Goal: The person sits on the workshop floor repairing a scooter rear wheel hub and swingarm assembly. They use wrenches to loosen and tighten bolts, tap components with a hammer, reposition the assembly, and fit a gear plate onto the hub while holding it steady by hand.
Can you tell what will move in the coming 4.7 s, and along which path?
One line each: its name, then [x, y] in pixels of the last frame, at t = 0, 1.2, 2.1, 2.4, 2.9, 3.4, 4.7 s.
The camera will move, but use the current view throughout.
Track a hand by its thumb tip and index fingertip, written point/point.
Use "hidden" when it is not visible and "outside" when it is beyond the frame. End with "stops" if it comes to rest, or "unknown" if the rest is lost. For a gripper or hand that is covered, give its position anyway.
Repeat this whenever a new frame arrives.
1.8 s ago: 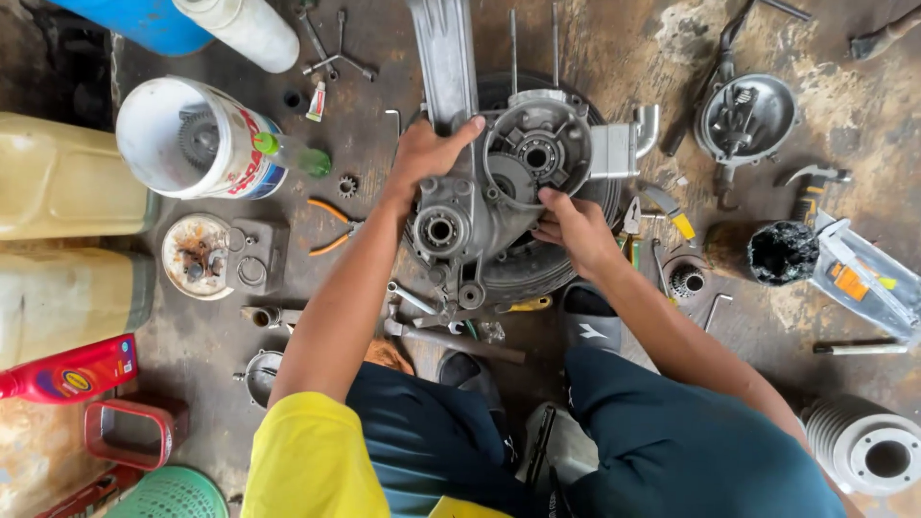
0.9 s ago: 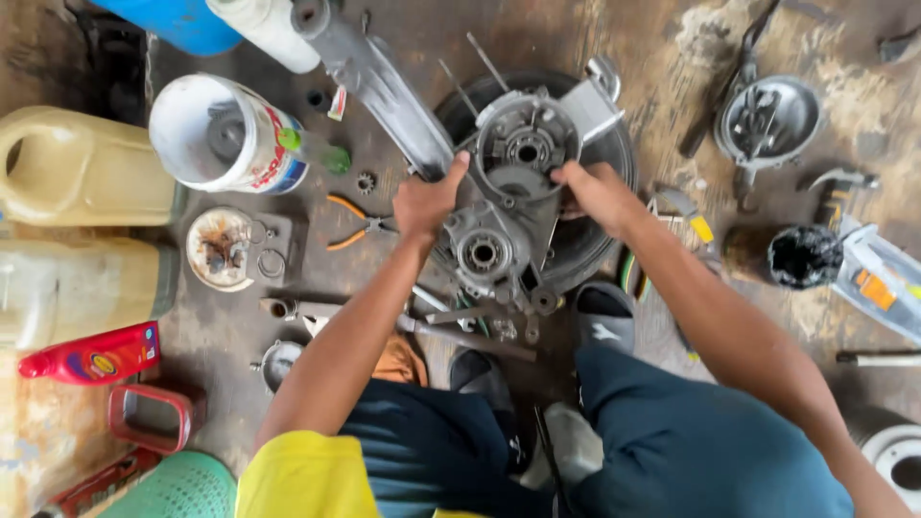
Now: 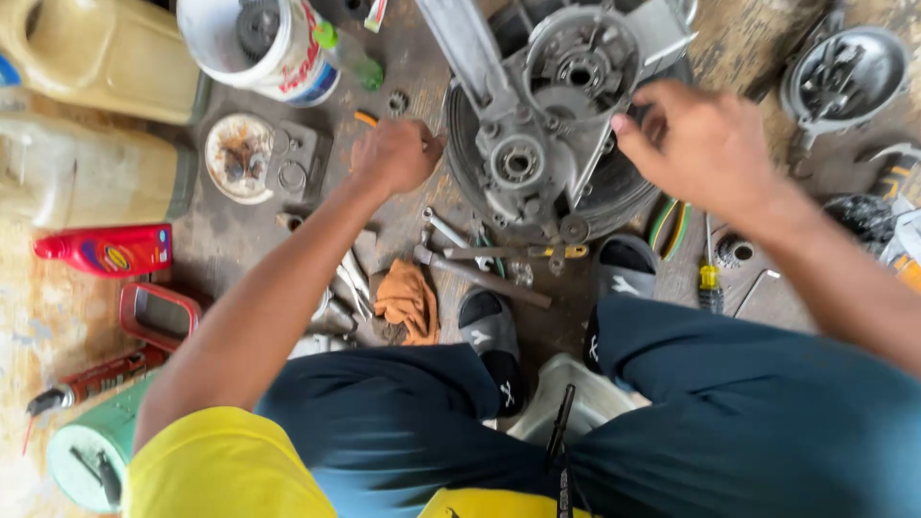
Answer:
flat file with grey and yellow handle: [515, 252] hidden outside [598, 3] [577, 33] [598, 124] outside
silver combination wrench: [453, 236] hidden [531, 3] [522, 47] [531, 29] [661, 12] [639, 61]
left hand: [439, 142]/[425, 152] [377, 240]/[381, 227] [487, 43]/outside [550, 32]/outside [586, 108]/[563, 119] [610, 203]/[575, 168] [450, 2]/outside
right hand: [624, 113]/[644, 99] [486, 299]/[488, 289] [570, 3]/outside [603, 23]/[589, 50] [564, 56]/[564, 7] [656, 58]/[676, 18] [605, 52]/[610, 36]

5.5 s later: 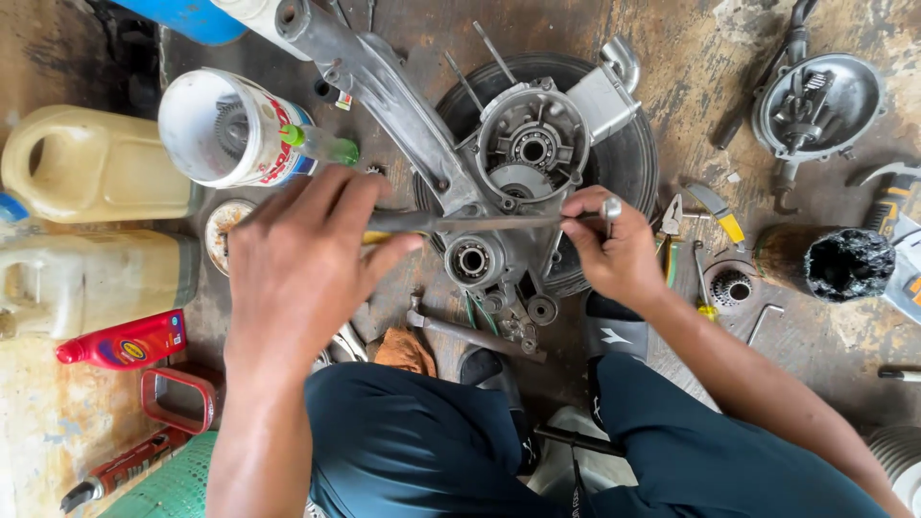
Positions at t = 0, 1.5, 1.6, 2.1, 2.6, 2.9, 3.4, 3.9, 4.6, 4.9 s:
flat file with grey and yellow handle: [446, 223] [446, 218] [453, 213] [425, 189] [406, 173] [418, 173] [423, 208] [401, 209] [393, 224] [393, 223]
silver combination wrench: [610, 217] [592, 187] [592, 187] [598, 175] [588, 167] [575, 166] [556, 166] [542, 176] [516, 196] [514, 201]
left hand: [406, 233]/[372, 191] [474, 226]/[466, 190] [476, 233]/[468, 173] [473, 173]/[391, 128] [436, 162]/[389, 117] [444, 176]/[396, 137] [450, 240]/[408, 190] [420, 238]/[388, 187] [388, 254]/[422, 207] [388, 249]/[420, 209]
right hand: [566, 226]/[566, 216] [602, 198]/[569, 181] [598, 194]/[564, 185] [599, 204]/[578, 168] [594, 196]/[584, 153] [586, 195]/[567, 172] [587, 190]/[557, 158] [566, 184]/[550, 172] [538, 187]/[539, 188] [531, 193]/[539, 195]

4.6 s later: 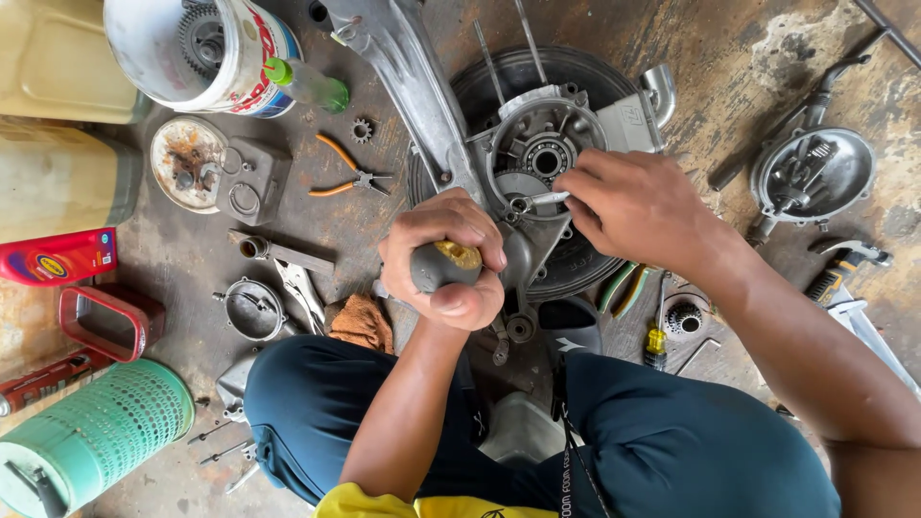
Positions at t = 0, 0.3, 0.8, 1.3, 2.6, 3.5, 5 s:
flat file with grey and yellow handle: [450, 262] [452, 263] [454, 262] [453, 261] [443, 276] [448, 271] [450, 229]
silver combination wrench: [551, 200] [546, 202] [530, 198] hidden [535, 141] [594, 207] [536, 103]
left hand: [449, 311]/[480, 237] [453, 309]/[478, 240] [455, 302]/[479, 241] [462, 290]/[469, 237] [448, 317]/[461, 248] [458, 309]/[476, 249] [439, 269]/[471, 212]
right hand: [578, 195]/[579, 198] [567, 198]/[575, 202] [550, 188]/[551, 188] [558, 117]/[558, 110] [529, 127]/[537, 107] [613, 192]/[633, 196] [529, 86]/outside

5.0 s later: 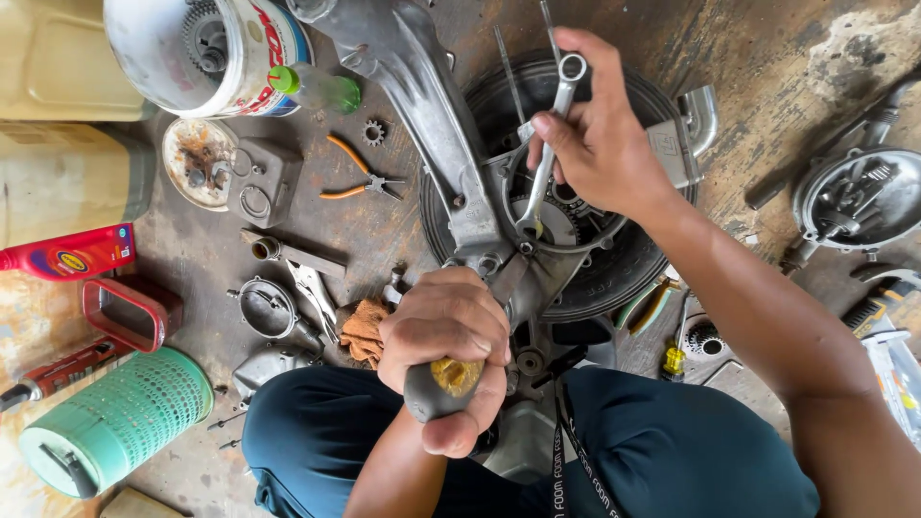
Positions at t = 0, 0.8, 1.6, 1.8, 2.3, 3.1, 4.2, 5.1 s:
flat file with grey and yellow handle: [449, 381] [429, 417] [429, 420] [427, 423] [436, 424] [390, 451] [390, 470] [408, 463]
silver combination wrench: [550, 147] [516, 158] [510, 164] [510, 163] [517, 168] [545, 147] [600, 256] [618, 239]
left hand: [435, 449]/[474, 347] [424, 487]/[454, 377] [424, 489]/[457, 384] [418, 492]/[454, 385] [431, 488]/[466, 384] outside/[390, 428] outside/[400, 421] outside/[424, 414]
right hand: [543, 125]/[565, 36] [504, 137]/[506, 52] [502, 133]/[498, 55] [502, 134]/[496, 56] [510, 138]/[510, 60] [533, 115]/[562, 36] [578, 266]/[567, 257] [598, 250]/[579, 239]

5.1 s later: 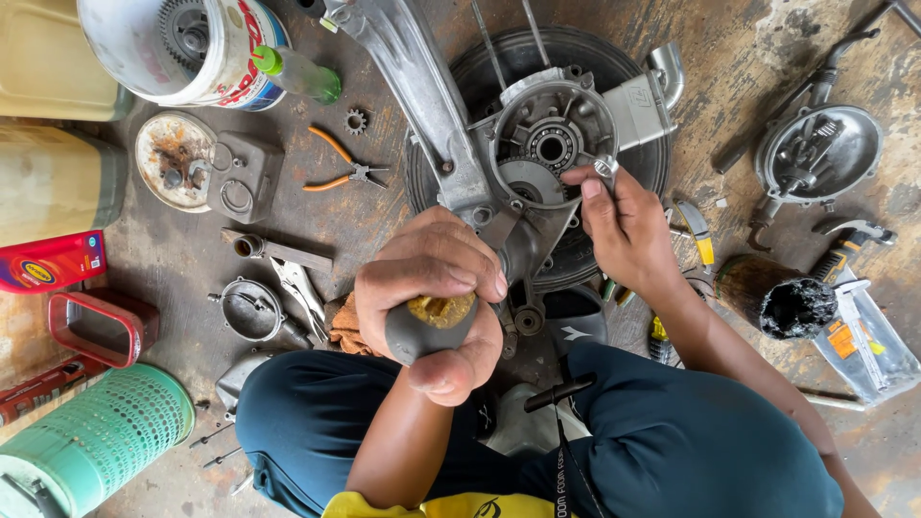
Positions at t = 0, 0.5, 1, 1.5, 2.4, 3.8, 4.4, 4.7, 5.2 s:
flat file with grey and yellow handle: [437, 317] [445, 311] [474, 282] [513, 261] [557, 138] [537, 238] [489, 304] [475, 311] [464, 322]
silver combination wrench: [606, 178] [593, 196] [565, 220] [565, 214] [606, 197] [619, 195] [620, 189] [661, 175] [615, 140]
left hand: [431, 395]/[448, 281] [440, 386]/[456, 278] [479, 352]/[487, 258] [522, 317]/[521, 240] [542, 180]/[516, 183] [561, 275]/[547, 238] [505, 350]/[507, 273] [494, 354]/[494, 282] [478, 366]/[486, 289]
right hand: [588, 188]/[569, 184] [568, 209]/[560, 196] [549, 226]/[546, 212] [555, 222]/[547, 212] [591, 205]/[569, 189] [602, 203]/[582, 191] [618, 204]/[594, 185] [704, 129]/[683, 113] [645, 94]/[634, 85]

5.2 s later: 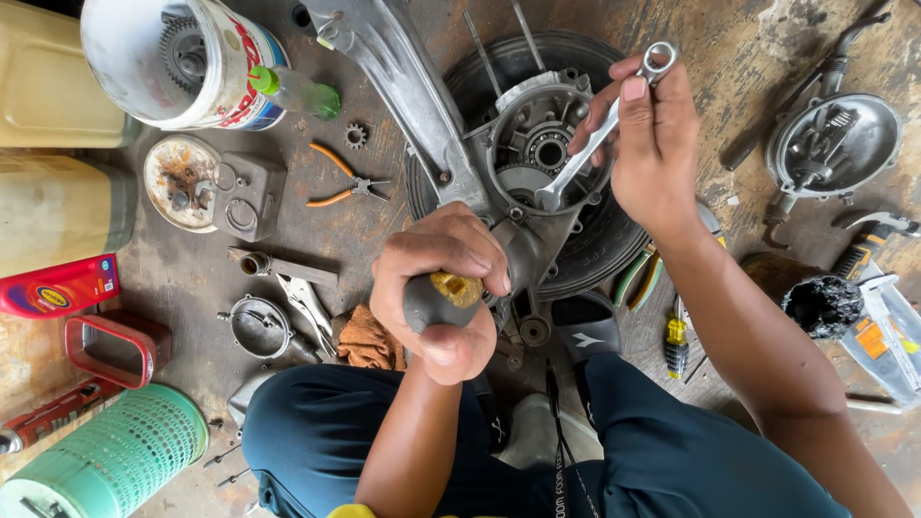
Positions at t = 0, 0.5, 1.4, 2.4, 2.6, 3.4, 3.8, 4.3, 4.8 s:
flat file with grey and yellow handle: [445, 298] [261, 206] [289, 180] [312, 207] [320, 214] [333, 220] [328, 223] [337, 220] [338, 219]
silver combination wrench: [604, 129] [614, 110] [597, 119] [594, 171] [559, 212] [569, 227] [567, 223] [587, 204] [566, 224]
left hand: [455, 337]/[469, 269] [191, 264]/[278, 184] [236, 209]/[319, 167] [263, 243]/[345, 194] [272, 256]/[349, 195] [283, 269]/[351, 200] [276, 271]/[347, 201] [286, 270]/[357, 199] [288, 270]/[361, 198]
right hand: [631, 82]/[619, 74] [630, 85]/[605, 75] [622, 88]/[601, 85] [574, 197]/[564, 191] [551, 229]/[550, 215] [578, 246]/[579, 232] [578, 242]/[572, 236] [589, 227]/[594, 213] [574, 242]/[575, 237]

